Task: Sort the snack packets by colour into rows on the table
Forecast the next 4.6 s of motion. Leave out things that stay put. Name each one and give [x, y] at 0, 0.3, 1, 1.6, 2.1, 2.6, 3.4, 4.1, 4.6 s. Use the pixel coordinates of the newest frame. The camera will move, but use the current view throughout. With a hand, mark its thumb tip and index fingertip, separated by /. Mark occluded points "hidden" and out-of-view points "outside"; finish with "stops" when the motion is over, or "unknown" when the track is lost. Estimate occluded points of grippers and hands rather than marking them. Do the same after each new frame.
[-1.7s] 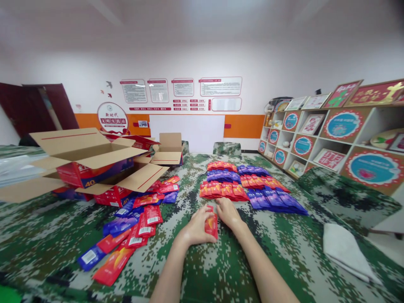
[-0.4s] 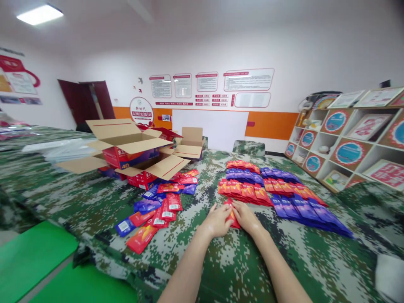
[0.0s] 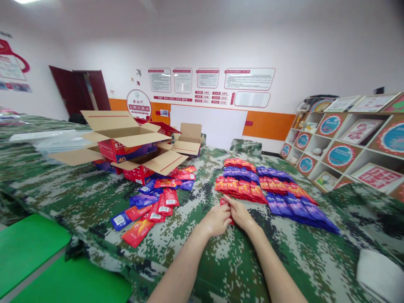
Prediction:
red snack packet: [229, 211] [228, 212] [224, 218] [225, 206] [225, 206] [225, 206] [225, 206] [227, 212] [220, 208]
red snack packet: [186, 177] [186, 177] [186, 177] [186, 177] [184, 174] [198, 173] [235, 206] [240, 222] [228, 211]
left hand: [231, 219]/[237, 217] [230, 220]/[237, 219] [223, 213]/[228, 204] [181, 182]/[183, 178] [177, 178]/[179, 168] unknown
right hand: [230, 205]/[224, 195] [229, 205]/[226, 194] [219, 197]/[215, 187] [191, 175]/[187, 173] [189, 178]/[186, 175] [200, 171]/[198, 175] [243, 190]/[247, 198] [243, 219]/[240, 207] [228, 214]/[231, 204]

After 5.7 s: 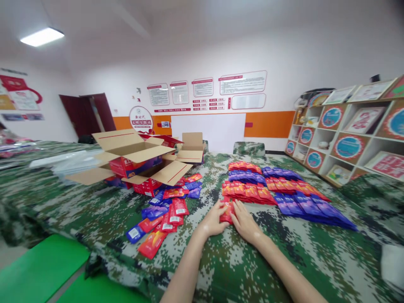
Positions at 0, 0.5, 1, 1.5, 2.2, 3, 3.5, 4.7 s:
red snack packet: [231, 212] [235, 212] [235, 212] [235, 212] [235, 212] [235, 212] [241, 216] [237, 215]
red snack packet: [174, 193] [174, 193] [178, 192] [201, 194] [243, 219] [258, 226] [255, 222] [247, 216]
left hand: [227, 223]/[230, 209] [178, 196]/[180, 185] [177, 198]/[178, 190] [204, 196]/[201, 184] [245, 203]/[241, 207] [253, 237]/[253, 220] [239, 226]/[242, 217] [235, 226]/[239, 214]
right hand: [231, 214]/[231, 202] [192, 193]/[190, 187] [187, 190]/[187, 190] [206, 183]/[207, 184] [243, 193]/[249, 201] [263, 208]/[262, 212] [254, 230]/[254, 216] [248, 224]/[249, 211]

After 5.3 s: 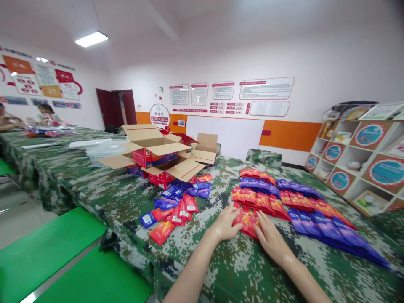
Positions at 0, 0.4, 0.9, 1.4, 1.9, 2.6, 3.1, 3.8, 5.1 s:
red snack packet: [257, 225] [259, 222] [259, 222] [259, 222] [259, 222] [265, 227] [264, 230] [262, 228] [261, 226]
red snack packet: [204, 178] [204, 178] [201, 179] [215, 179] [235, 197] [287, 240] [277, 238] [272, 232] [266, 226]
left hand: [243, 227]/[242, 210] [217, 206]/[217, 193] [216, 185]/[211, 179] unknown
right hand: [257, 227]/[255, 212] [221, 188]/[222, 181] [209, 176]/[204, 173] [219, 177]/[219, 178] [240, 184]/[238, 186] [291, 218]/[295, 229] [286, 221]/[283, 226] [276, 239]/[274, 227] [261, 223]/[258, 209]

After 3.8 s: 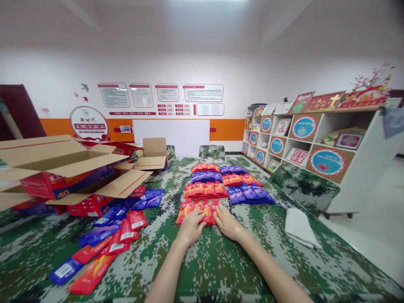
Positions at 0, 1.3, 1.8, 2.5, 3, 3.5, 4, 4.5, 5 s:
red snack packet: [138, 192] [138, 192] [139, 192] [141, 190] [161, 191] [191, 208] [217, 212] [230, 211] [230, 211]
left hand: [205, 223]/[208, 213] [193, 216]/[193, 204] [140, 214]/[140, 208] [134, 213]/[133, 205] [155, 194]/[151, 194] [182, 196]/[182, 196] [206, 191]/[210, 195] [222, 223]/[224, 212] [219, 220]/[225, 214]
right hand: [215, 217]/[216, 208] [204, 208]/[202, 198] [141, 195]/[140, 193] [144, 192]/[142, 193] [166, 189]/[164, 192] [198, 206]/[195, 207] [224, 210]/[219, 210] [235, 212]/[231, 205] [236, 211]/[233, 206]

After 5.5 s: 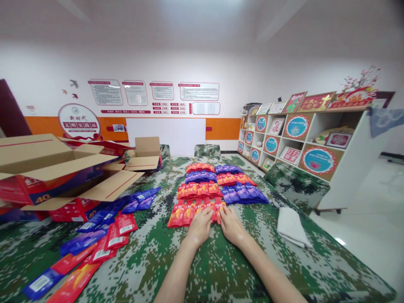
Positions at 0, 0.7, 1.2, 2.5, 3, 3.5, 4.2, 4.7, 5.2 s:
red snack packet: [126, 224] [126, 224] [126, 224] [124, 223] [143, 226] [183, 211] [180, 212] [178, 215] [177, 215]
left hand: [211, 222]/[217, 213] [210, 223]/[217, 218] [199, 222]/[203, 203] [122, 215]/[119, 208] [140, 207]/[140, 207] [181, 222]/[173, 200] [179, 225]/[182, 213] [177, 229]/[177, 213] [172, 227]/[176, 218]
right hand: [222, 218]/[218, 212] [221, 217]/[216, 210] [213, 215]/[210, 205] [131, 219]/[131, 221] [150, 228]/[148, 231] unknown

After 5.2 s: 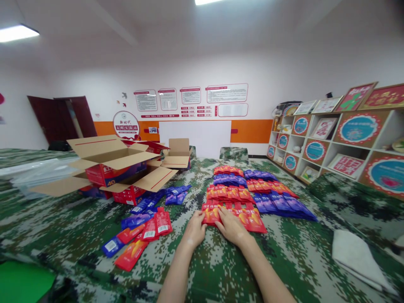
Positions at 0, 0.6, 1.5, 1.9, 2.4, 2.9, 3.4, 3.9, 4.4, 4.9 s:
red snack packet: [163, 222] [163, 222] [154, 222] [161, 217] [189, 215] [222, 216] [240, 212] [237, 217] [235, 215] [229, 217]
left hand: [205, 225]/[209, 217] [202, 223]/[208, 217] [153, 223]/[155, 209] [165, 212]/[163, 200] [185, 197]/[187, 197] [206, 187]/[211, 193] [229, 218]/[228, 205] [228, 226]/[228, 216] [227, 226]/[227, 218] [224, 224]/[227, 217]
right hand: [218, 221]/[218, 210] [216, 221]/[216, 210] [158, 229]/[162, 226] [165, 222]/[167, 216] [194, 213]/[191, 213] [218, 211]/[223, 219] [234, 206]/[234, 209] [234, 214]/[236, 216] [233, 214]/[235, 217] [231, 223]/[228, 214]

